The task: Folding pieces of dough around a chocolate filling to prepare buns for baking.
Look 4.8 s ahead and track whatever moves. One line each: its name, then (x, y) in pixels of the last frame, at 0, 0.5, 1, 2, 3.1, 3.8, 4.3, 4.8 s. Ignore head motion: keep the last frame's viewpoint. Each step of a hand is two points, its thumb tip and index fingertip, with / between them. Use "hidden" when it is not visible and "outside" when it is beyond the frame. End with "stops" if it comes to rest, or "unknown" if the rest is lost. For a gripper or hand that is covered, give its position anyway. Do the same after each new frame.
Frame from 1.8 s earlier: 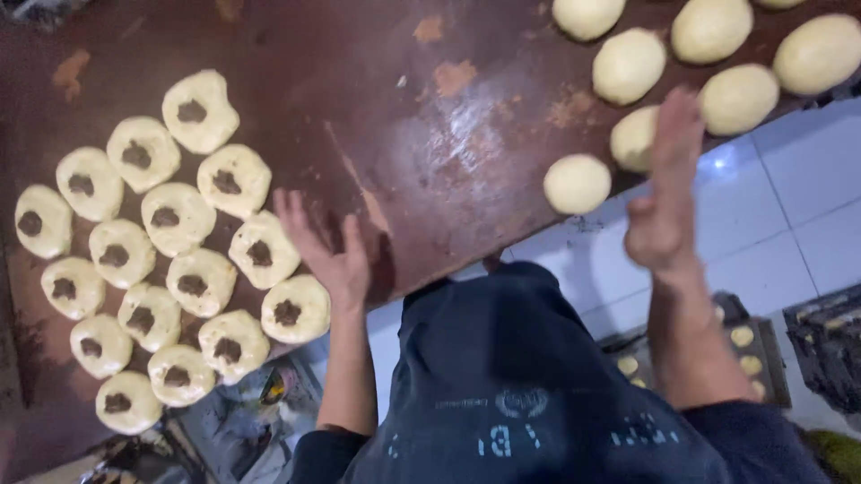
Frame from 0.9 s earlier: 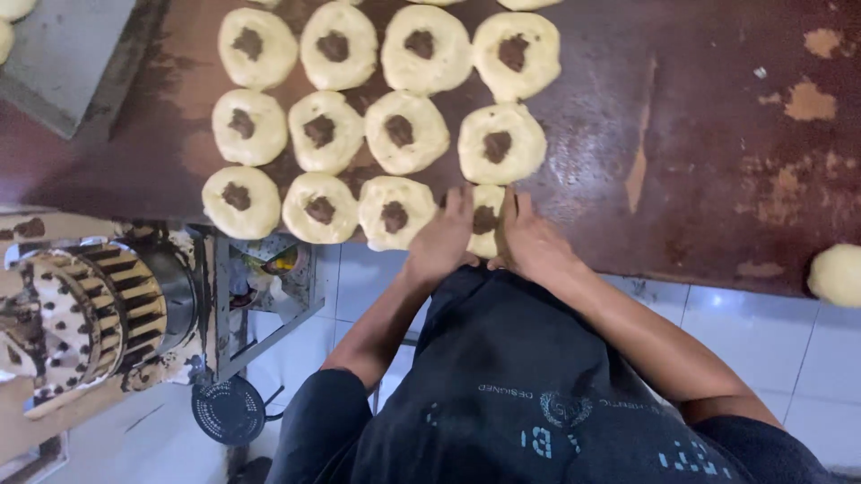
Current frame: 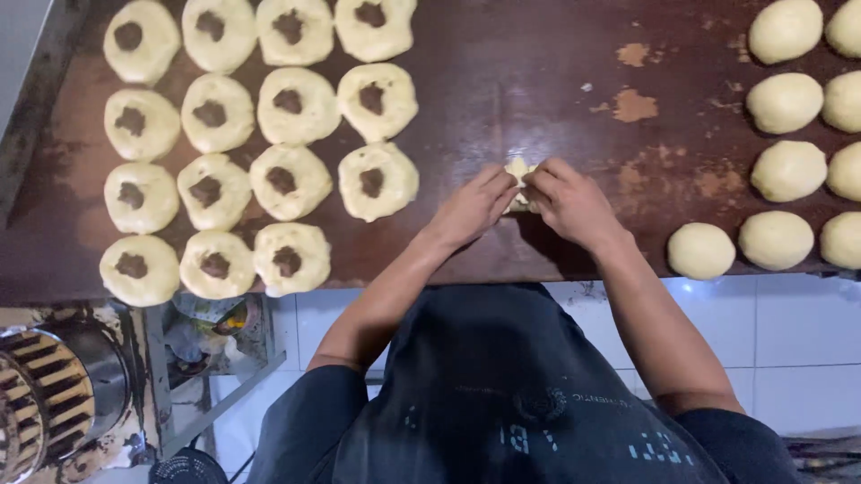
chocolate-filled dough piece: (519, 186) (513, 192) (529, 196) (504, 198) (501, 176) (509, 179) (517, 204) (654, 201)
left hand: (514, 197)/(511, 188) (516, 218)/(545, 158) (552, 196)/(540, 125) (496, 173)/(500, 167) (491, 143)/(513, 139) (509, 157)/(525, 142) (514, 154)/(557, 179) (672, 204)/(646, 169)
right hand: (526, 192)/(524, 182) (531, 224)/(546, 180) (572, 201)/(571, 184) (504, 203)/(514, 175) (532, 207)/(544, 148) (530, 188)/(539, 171) (542, 205)/(546, 187) (723, 215)/(751, 184)

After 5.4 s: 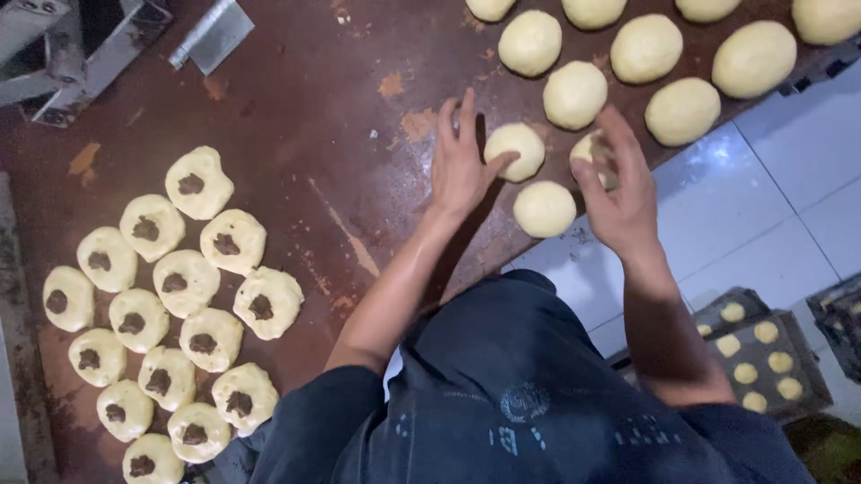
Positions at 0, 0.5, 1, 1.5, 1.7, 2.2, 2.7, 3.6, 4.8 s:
chocolate-filled dough piece: (514, 151) (526, 136) (525, 133) (499, 144) (507, 139) stops
chocolate-filled dough piece: (266, 302) (266, 302) (266, 302) (266, 302) (266, 302) (253, 287) (234, 293) (328, 256) (319, 253)
left hand: (518, 155)/(468, 99) (536, 162)/(508, 110) (518, 157)/(512, 126) (383, 212)/(363, 177) (267, 280)/(217, 252) (243, 328)/(196, 283) (202, 322)/(194, 313) (302, 247)/(327, 224) (286, 242)/(304, 224)
right hand: (577, 162)/(603, 114) (525, 139)/(550, 88) (531, 137)/(527, 127) (444, 165)/(441, 150) (333, 240)/(325, 226) (249, 325)/(228, 264) (229, 311)/(210, 299) (302, 285)/(294, 240) (287, 262)/(293, 246)

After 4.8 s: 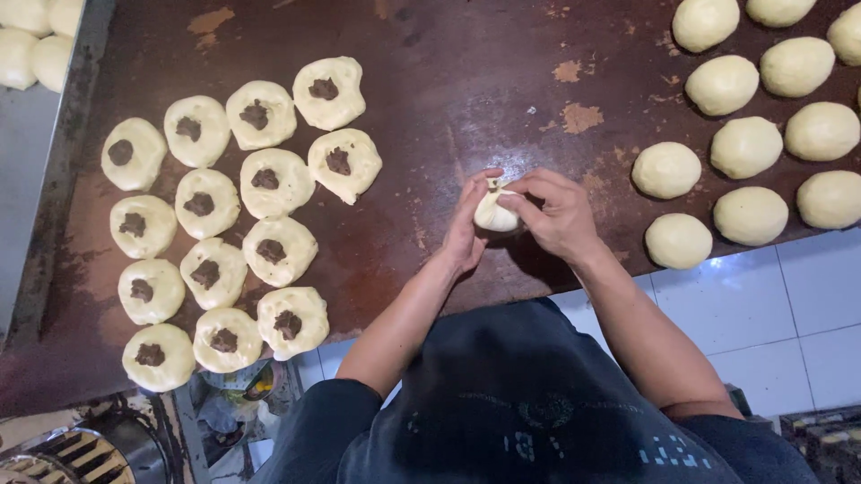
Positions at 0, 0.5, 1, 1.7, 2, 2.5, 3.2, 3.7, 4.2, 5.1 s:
chocolate-filled dough piece: (496, 208) (489, 206) (495, 196) (521, 209) (540, 201) (614, 181) (696, 105) (643, 103) stops
chocolate-filled dough piece: (344, 163) (344, 163) (344, 163) (344, 163) (344, 163) (344, 163) (344, 163) (344, 163) (337, 163) (410, 193)
left hand: (480, 185)/(493, 175) (478, 184)/(487, 166) (484, 191)/(489, 168) (474, 173)/(513, 156) (519, 163)/(565, 170) (627, 174)/(609, 149) (539, 167)/(492, 140) (387, 202)/(322, 187) (344, 211)/(279, 144) (386, 187)/(389, 174)
right hand: (501, 202)/(505, 190) (500, 204)/(505, 194) (505, 201)/(513, 187) (543, 198)/(543, 192) (574, 187)/(569, 176) (629, 192)/(646, 150) (718, 94)/(720, 78) (620, 147)/(617, 122) (367, 207)/(357, 137) (394, 189)/(396, 175)

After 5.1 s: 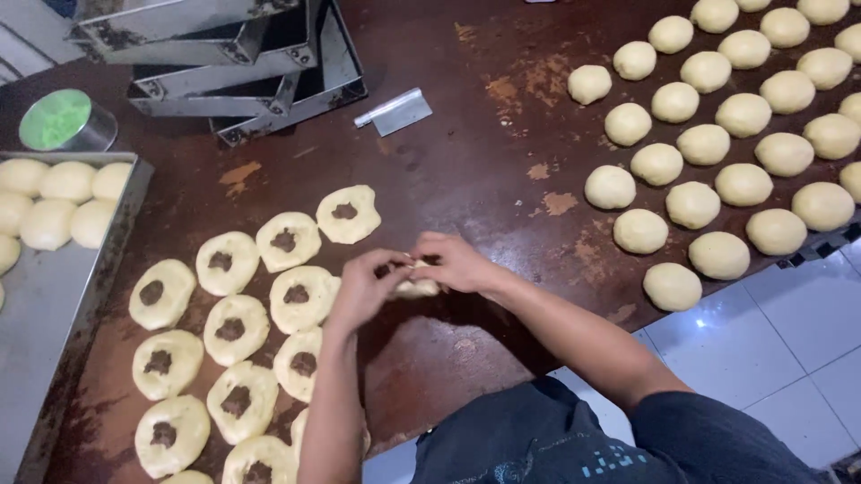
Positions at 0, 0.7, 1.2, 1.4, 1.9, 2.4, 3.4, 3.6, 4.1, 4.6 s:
chocolate-filled dough piece: (418, 280) (470, 297) (475, 265) (479, 253) (487, 260) (469, 258) (463, 263) (466, 265) (483, 255) (490, 239)
left hand: (406, 273)/(407, 262) (460, 273)/(488, 274) (470, 251)/(485, 247) (472, 243)/(478, 232) (465, 241)/(463, 208) (457, 241)/(460, 233) (461, 245)/(453, 234) (460, 250)/(461, 241) (463, 235)/(491, 233) (455, 230)/(484, 213)
right hand: (412, 274)/(411, 263) (498, 301)/(500, 258) (503, 275)/(498, 243) (494, 272)/(511, 221) (505, 256)/(502, 245) (470, 266)/(479, 216) (474, 262)/(470, 242) (480, 256)/(480, 235) (494, 246)/(492, 234) (508, 231)/(510, 212)

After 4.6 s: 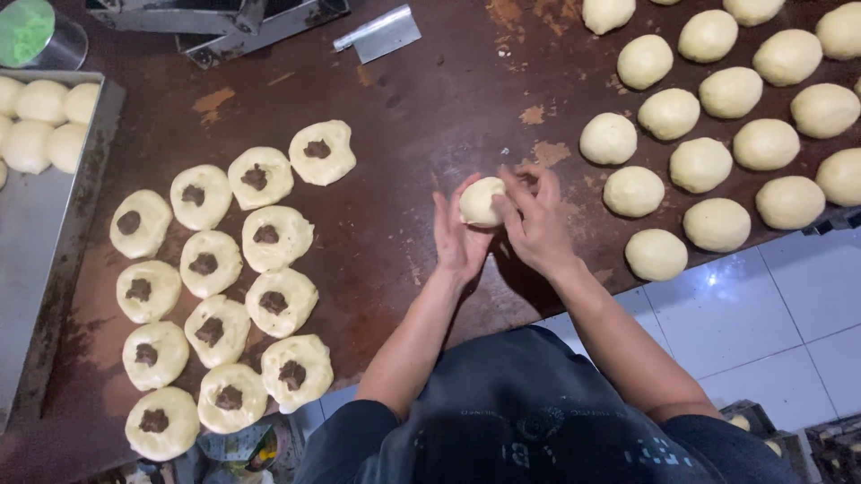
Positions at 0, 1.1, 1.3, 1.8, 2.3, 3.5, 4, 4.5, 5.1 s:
chocolate-filled dough piece: (483, 203) (590, 101) (568, 88) stops
chocolate-filled dough piece: (321, 152) (321, 152) (321, 152) (321, 152) (316, 161) (422, 245) (429, 266) (444, 289) (422, 249)
left hand: (438, 194)/(476, 175) (557, 159)/(483, 117) (455, 226)/(402, 208) (337, 164)/(289, 135) (323, 166)/(305, 140) (422, 293)/(385, 223) (428, 276)/(420, 232) (439, 329)/(430, 262) (381, 227)/(414, 208)
right hand: (495, 201)/(501, 179) (615, 88)/(635, 61) (601, 68)/(620, 25) (597, 133)/(591, 121) (535, 237)/(533, 225) (446, 282)/(447, 208) (439, 274)/(434, 252) (456, 301)/(444, 257) (444, 245)/(438, 234)

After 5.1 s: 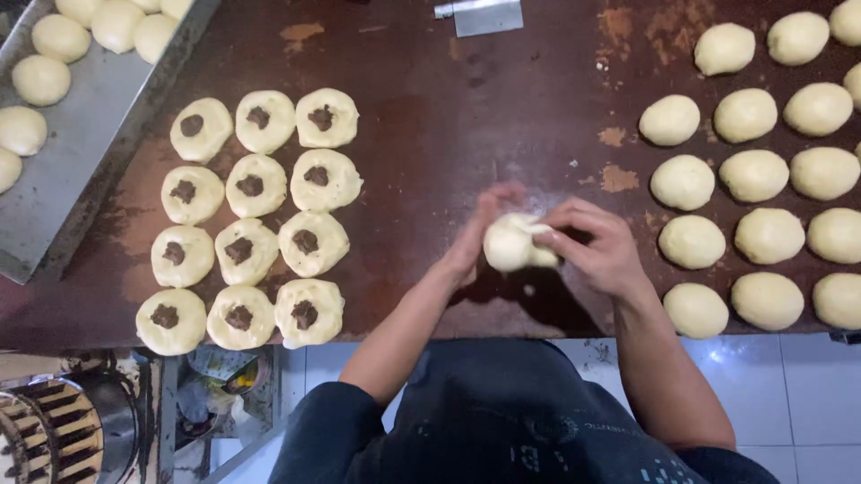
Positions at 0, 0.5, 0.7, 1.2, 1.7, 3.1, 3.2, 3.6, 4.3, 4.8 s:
chocolate-filled dough piece: (515, 242) (504, 238) (503, 237) (488, 237) (496, 238) (493, 236) (497, 236) (526, 246) (636, 165) (670, 57)
left hand: (485, 208)/(515, 200) (487, 221)/(508, 212) (485, 213)/(503, 198) (482, 226)/(477, 216) (451, 206)/(498, 212) (446, 202)/(490, 189) (459, 205)/(502, 200) (536, 216)/(542, 213) (670, 167)/(632, 136) (474, 239)/(437, 213)
right hand: (544, 245)/(539, 233) (509, 250)/(528, 206) (516, 244)/(520, 230) (480, 256)/(497, 226) (499, 237)/(497, 223) (505, 225)/(504, 218) (518, 226)/(513, 222) (556, 228)/(557, 223) (675, 160)/(691, 135) (705, 43)/(739, 12)

